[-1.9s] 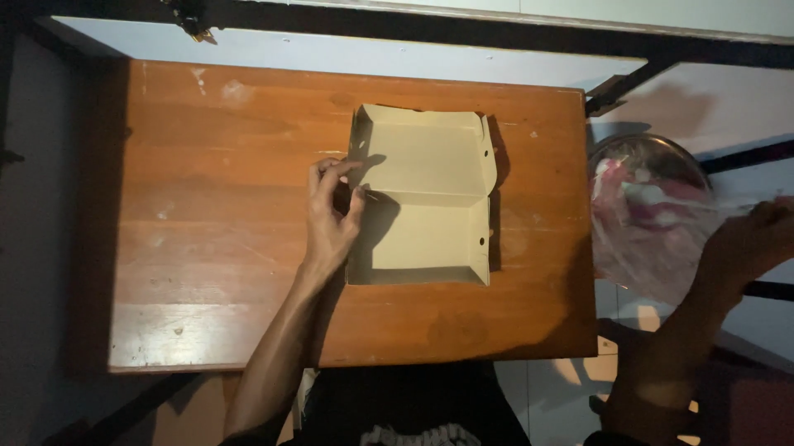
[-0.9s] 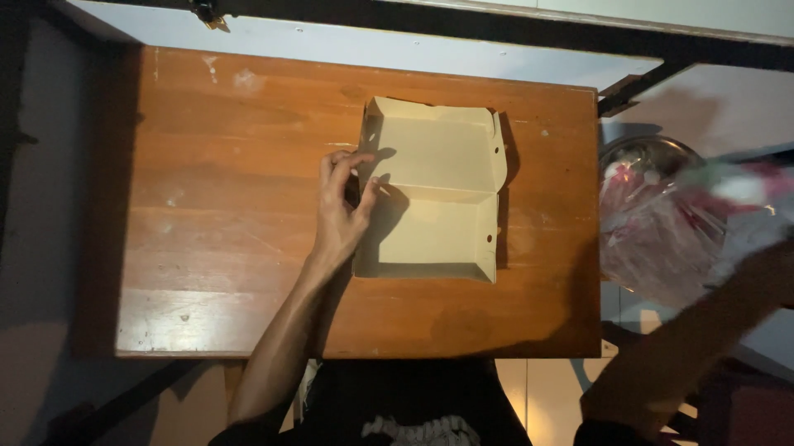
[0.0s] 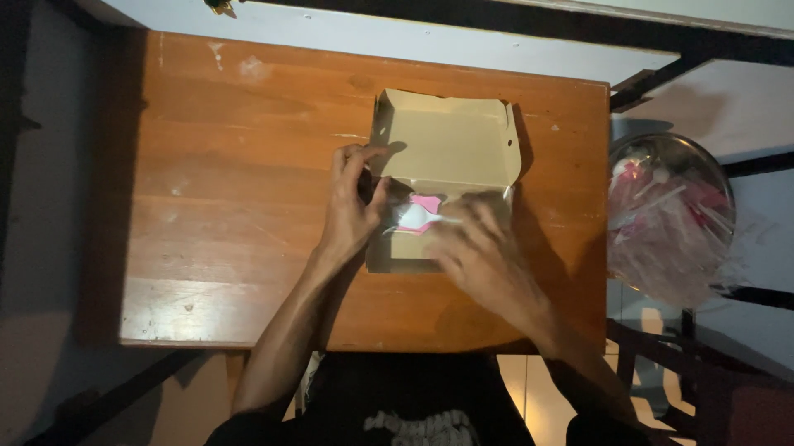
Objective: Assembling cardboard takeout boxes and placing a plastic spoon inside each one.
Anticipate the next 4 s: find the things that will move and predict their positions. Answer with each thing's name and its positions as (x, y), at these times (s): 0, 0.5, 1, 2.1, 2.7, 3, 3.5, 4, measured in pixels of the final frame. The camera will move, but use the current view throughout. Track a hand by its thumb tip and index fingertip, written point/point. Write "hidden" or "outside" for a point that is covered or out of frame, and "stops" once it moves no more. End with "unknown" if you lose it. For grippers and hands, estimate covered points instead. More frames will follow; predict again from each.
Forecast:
brown cardboard takeout box: (442, 181) (442, 180) (447, 175) (455, 235) (443, 202) (429, 178) (424, 172) (425, 187)
left hand: (388, 182)/(385, 151) (385, 170)/(366, 135) (366, 163)/(357, 136) (374, 276)/(379, 258) (420, 250)/(393, 217) (463, 254)/(442, 219) (452, 240)/(441, 207) (409, 210)/(389, 198)
right hand: (432, 250)/(431, 223) (415, 273)/(417, 227) (517, 156)/(511, 149) (494, 297)/(512, 219) (477, 281)/(494, 223) (469, 275)/(480, 211) (456, 272)/(468, 208) (457, 268)/(471, 209)

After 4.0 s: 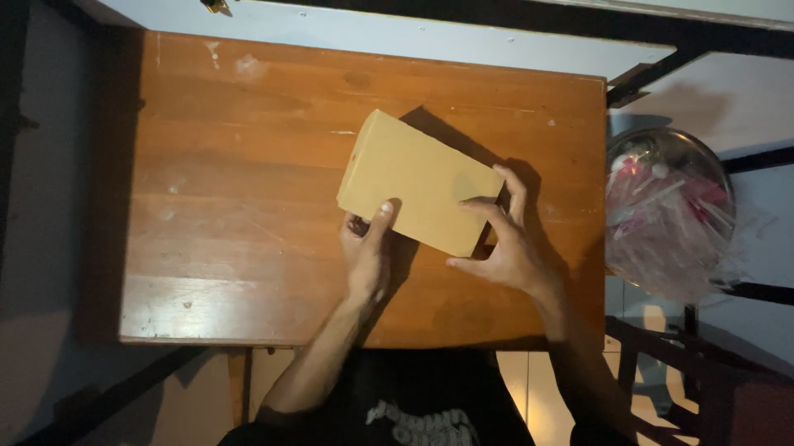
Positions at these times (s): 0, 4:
left hand: (403, 205)/(383, 193) (372, 176)/(370, 143)

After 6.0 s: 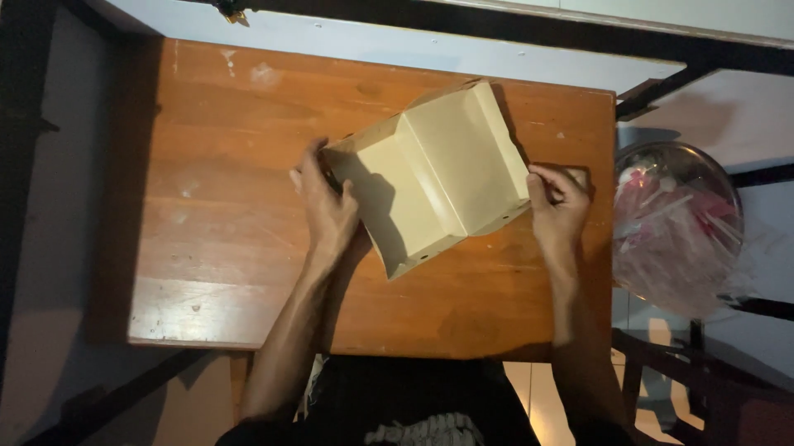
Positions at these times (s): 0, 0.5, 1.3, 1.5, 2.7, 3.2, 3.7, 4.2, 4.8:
brown cardboard takeout box: (431, 176) (458, 169) (465, 159) (462, 153) (465, 149) (464, 150) (465, 149) (478, 158) (462, 197)
wrapped white plastic spoon with pink napkin: hidden hidden (693, 221) (711, 194) (433, 193) (434, 193) (444, 187) (444, 187) hidden
left hand: (351, 189)/(328, 147) (347, 167)/(334, 181) (390, 220)/(375, 198) (406, 231)/(381, 196) (413, 245)/(394, 198) (417, 246)/(395, 197) (413, 244)/(392, 198) (414, 239)/(392, 198) (380, 175)/(392, 161)
right hand: (531, 174)/(532, 167) (634, 165)/(629, 167) (730, 210)/(731, 208) (757, 200)/(763, 212) (452, 202)/(446, 182) (427, 247)/(423, 224) (495, 174)/(497, 163) (552, 153)/(560, 121) (517, 203)/(521, 176)

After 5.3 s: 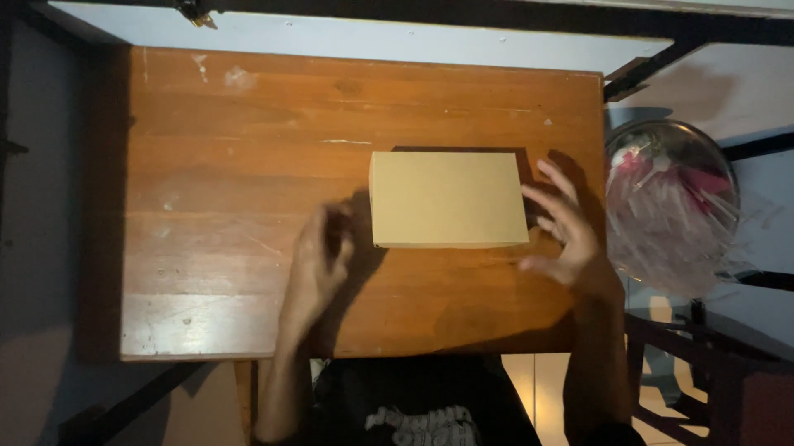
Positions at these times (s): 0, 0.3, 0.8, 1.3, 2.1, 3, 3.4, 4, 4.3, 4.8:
brown cardboard takeout box: (448, 199) (450, 196) (425, 175) (404, 164) (395, 136) (376, 144) (375, 140) (373, 146) (371, 149) (370, 152)
left hand: (349, 239)/(355, 209) (386, 248)/(383, 229) (437, 237)/(403, 201) (432, 222)/(419, 196) (436, 207)/(426, 206) (436, 212)/(429, 216) (431, 213)/(426, 208) (446, 209)/(441, 206) (441, 212)/(436, 212) (443, 211)/(435, 223)
right hand: (514, 259)/(521, 185) (488, 250)/(501, 190) (465, 257)/(479, 208) (459, 253)/(469, 210) (430, 208)/(460, 184) (441, 210)/(443, 205) (445, 203)/(450, 203) (451, 197)/(459, 204) stops

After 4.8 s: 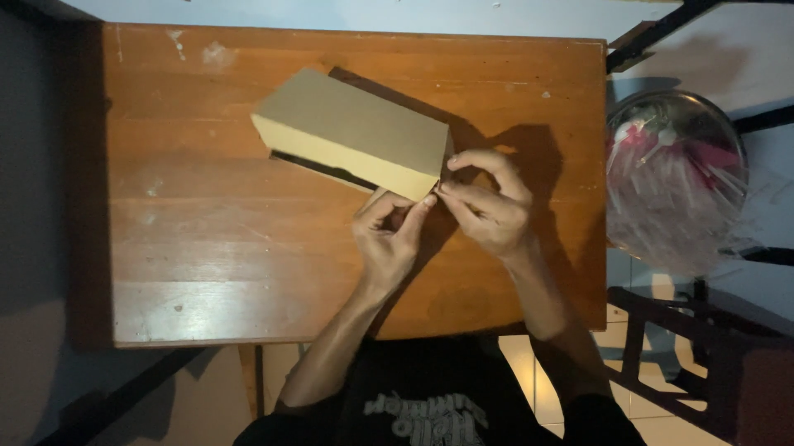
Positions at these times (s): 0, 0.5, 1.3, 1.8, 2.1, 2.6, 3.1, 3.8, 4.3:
brown cardboard takeout box: (354, 136) (349, 146) (364, 162) (385, 170) (393, 164) (398, 175) (393, 187) (390, 170) (387, 155)
left hand: (432, 197)/(423, 209) (414, 206)/(417, 210) (429, 214)/(435, 204) (466, 201)/(465, 192) (462, 192)/(470, 191) (463, 190)/(473, 183) (459, 186)/(464, 178) (427, 209)/(433, 210) (404, 193)/(412, 192)
right hand: (442, 184)/(443, 188) (441, 187)/(437, 187) (447, 202)/(460, 210) (491, 193)/(488, 204) (486, 193)/(491, 194) (491, 183)/(494, 191) (488, 181)/(494, 194) (488, 177)/(478, 172) (478, 179)/(469, 155)

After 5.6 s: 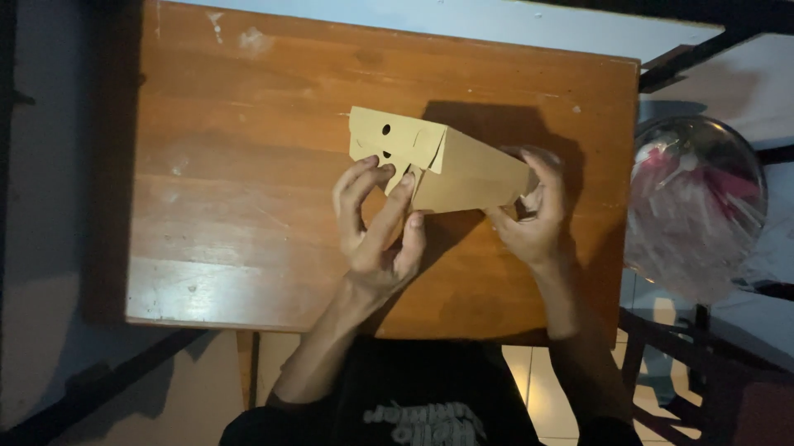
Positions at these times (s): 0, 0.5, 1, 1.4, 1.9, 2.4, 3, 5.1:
brown cardboard takeout box: (437, 161) (427, 153) (426, 146) (419, 147) (431, 139) (430, 137) (451, 153) hidden
left hand: (414, 213)/(409, 181) (416, 195)/(415, 163) (415, 164)/(389, 138) (395, 147)/(369, 134) (420, 149)/(368, 116) (385, 158)/(367, 138) (394, 164)/(346, 107) (361, 137)/(388, 133)
right hand: (476, 194)/(522, 153) (472, 193)/(520, 141) (465, 199)/(507, 156) (460, 197)/(493, 160) (466, 195)/(500, 159) (472, 191)/(503, 157) (503, 187)/(537, 131) unknown

